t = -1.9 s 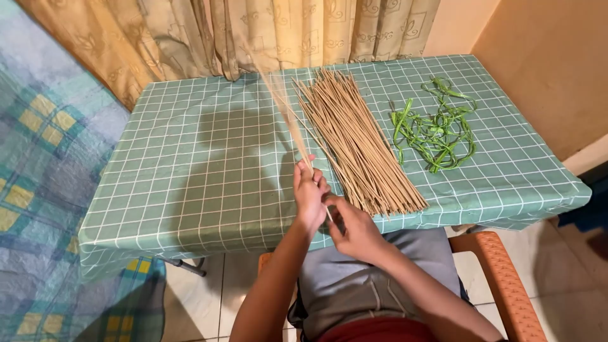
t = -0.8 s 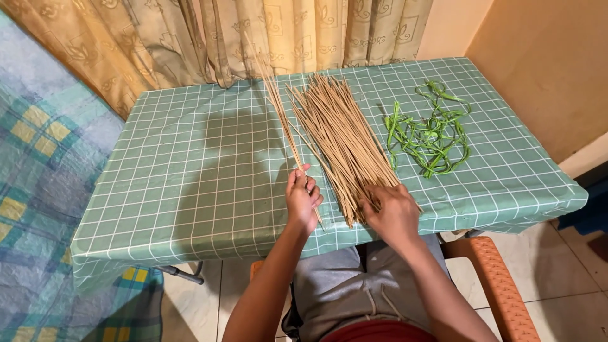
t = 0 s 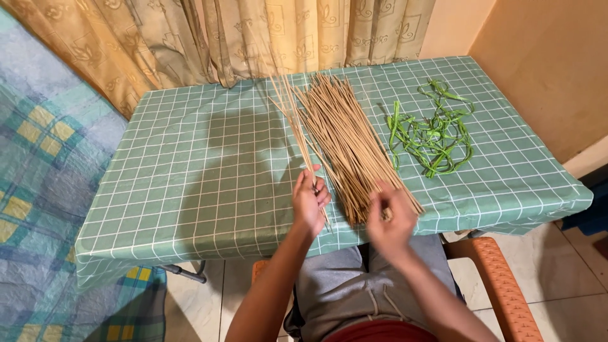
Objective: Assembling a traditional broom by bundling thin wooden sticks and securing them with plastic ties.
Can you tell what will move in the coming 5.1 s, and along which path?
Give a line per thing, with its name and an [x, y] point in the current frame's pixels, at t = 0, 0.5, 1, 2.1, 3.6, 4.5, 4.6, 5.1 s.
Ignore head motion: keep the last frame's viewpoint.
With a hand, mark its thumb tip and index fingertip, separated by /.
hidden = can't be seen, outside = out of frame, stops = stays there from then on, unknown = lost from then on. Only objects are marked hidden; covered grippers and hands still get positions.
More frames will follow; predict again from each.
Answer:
small bundle of thin wooden sticks: [300, 139] [287, 139] [271, 143] [290, 147] [292, 134] [298, 143] [290, 143] [286, 145]
left hand: [304, 172]/[317, 168] [299, 171]/[310, 175] [276, 169]/[297, 172] [299, 171]/[313, 176] [301, 171]/[316, 175] [305, 170]/[324, 185] [304, 171]/[323, 187] [292, 168]/[306, 182]
right hand: [371, 192]/[369, 182] [326, 224]/[323, 213] [330, 232]/[326, 209] [336, 224]/[338, 219] [403, 186]/[400, 170] [328, 226]/[329, 218] [328, 225]/[332, 221] [330, 243]/[328, 221]

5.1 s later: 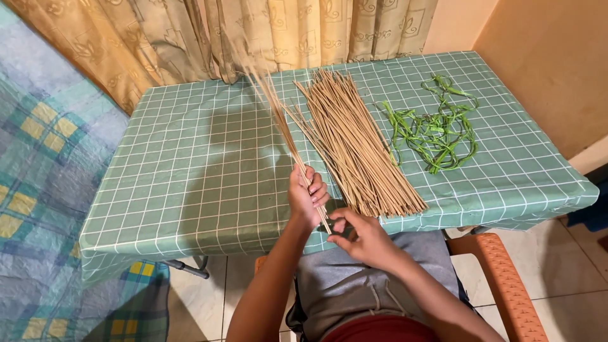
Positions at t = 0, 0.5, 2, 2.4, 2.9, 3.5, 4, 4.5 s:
small bundle of thin wooden sticks: [289, 141] [303, 139] [300, 128] [291, 135] [283, 140] [298, 141] [294, 133] [296, 135]
left hand: [295, 164]/[309, 179] [310, 166]/[323, 181] [316, 166]/[336, 181] [319, 168]/[327, 182] [296, 165]/[314, 174] [306, 167]/[321, 177] [302, 169]/[317, 181] [305, 178]/[320, 190]
right hand: [333, 240]/[331, 217] [335, 223]/[338, 224] [348, 211]/[349, 198] [333, 223]/[336, 213] [331, 238]/[334, 201] [337, 238]/[332, 203] [360, 191]/[361, 187] [388, 200]/[397, 204]

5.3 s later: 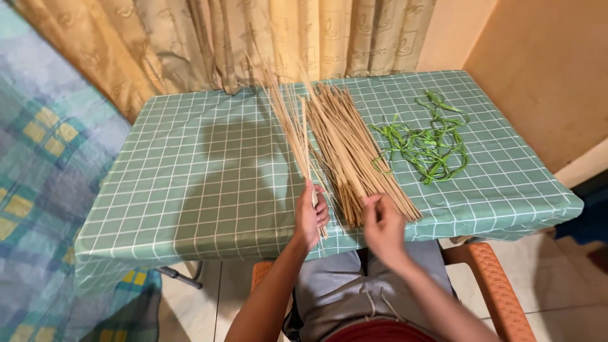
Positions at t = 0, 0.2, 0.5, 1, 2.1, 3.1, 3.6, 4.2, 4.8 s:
small bundle of thin wooden sticks: [296, 148] [297, 151] [302, 157] [276, 152] [293, 144] [302, 141] [305, 145] [295, 144] [298, 141]
left hand: [306, 181]/[321, 192] [312, 182]/[322, 194] [315, 187]/[326, 202] [284, 181]/[303, 194] [302, 176]/[316, 189] [303, 166]/[321, 179] [316, 165]/[324, 177] [308, 163]/[314, 174] [300, 164]/[317, 178]
right hand: [367, 202]/[365, 205] [334, 227]/[335, 231] [327, 238]/[331, 244] [320, 254]/[322, 244] [382, 205]/[381, 187] [392, 187]/[392, 167] [354, 205]/[349, 203] [317, 223]/[321, 225] [368, 181]/[367, 175]

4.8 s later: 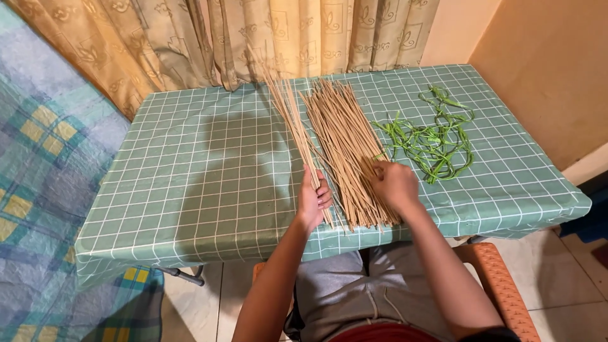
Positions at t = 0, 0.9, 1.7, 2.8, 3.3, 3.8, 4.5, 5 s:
small bundle of thin wooden sticks: [300, 141] [307, 146] [288, 148] [306, 150] [298, 146] [301, 149] stops
left hand: [303, 165]/[320, 179] [326, 160]/[329, 172] [315, 167]/[320, 172] [306, 166]/[323, 175] [316, 167]/[322, 172] [311, 167]/[321, 177] [302, 167]/[320, 177] [308, 165]/[322, 176]
right hand: [372, 182]/[371, 174] [331, 196]/[328, 187] [332, 213]/[333, 213] [382, 184]/[383, 179] [330, 220]/[327, 212] [325, 226]/[327, 215] [378, 195]/[379, 169] [406, 182]/[405, 170]

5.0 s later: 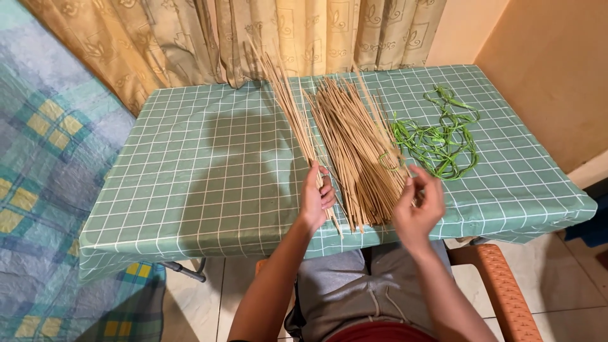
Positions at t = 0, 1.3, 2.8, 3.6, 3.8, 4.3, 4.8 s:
small bundle of thin wooden sticks: [306, 145] [294, 154] [299, 144] [312, 140] [313, 138] [316, 143] [295, 149]
left hand: [311, 162]/[325, 173] [327, 168]/[322, 165] [307, 161]/[320, 171] [312, 164]/[333, 174] [314, 164]/[334, 176] [338, 165]/[337, 180] [334, 172]/[322, 172]
right hand: [409, 180]/[409, 168] [332, 219]/[333, 211] [356, 202]/[357, 198] [401, 188]/[398, 170] [396, 189]/[393, 167] [343, 197]/[338, 185] [335, 218]/[324, 210]

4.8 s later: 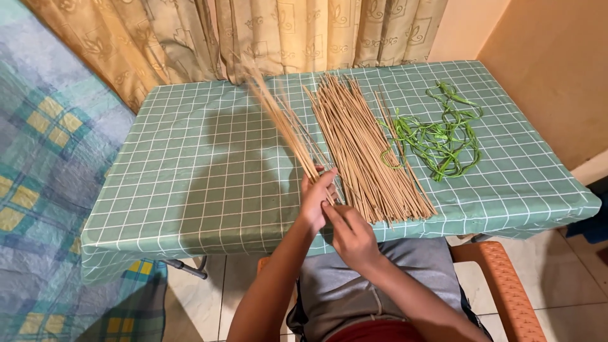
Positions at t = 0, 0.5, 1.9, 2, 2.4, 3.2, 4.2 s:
small bundle of thin wooden sticks: [296, 146] [273, 137] [310, 141] [310, 139] [317, 138] [295, 142] [306, 146]
left hand: [336, 170]/[324, 170] [295, 154]/[311, 175] [307, 168]/[331, 180] [307, 167]/[332, 181] [322, 163]/[339, 178] [307, 159]/[316, 180] [330, 162]/[327, 188]
right hand: [336, 216]/[325, 208] [349, 213]/[341, 212] [392, 184]/[393, 186] [400, 181]/[398, 177] [368, 206]/[363, 175] [338, 230]/[340, 220] [346, 243]/[343, 223]

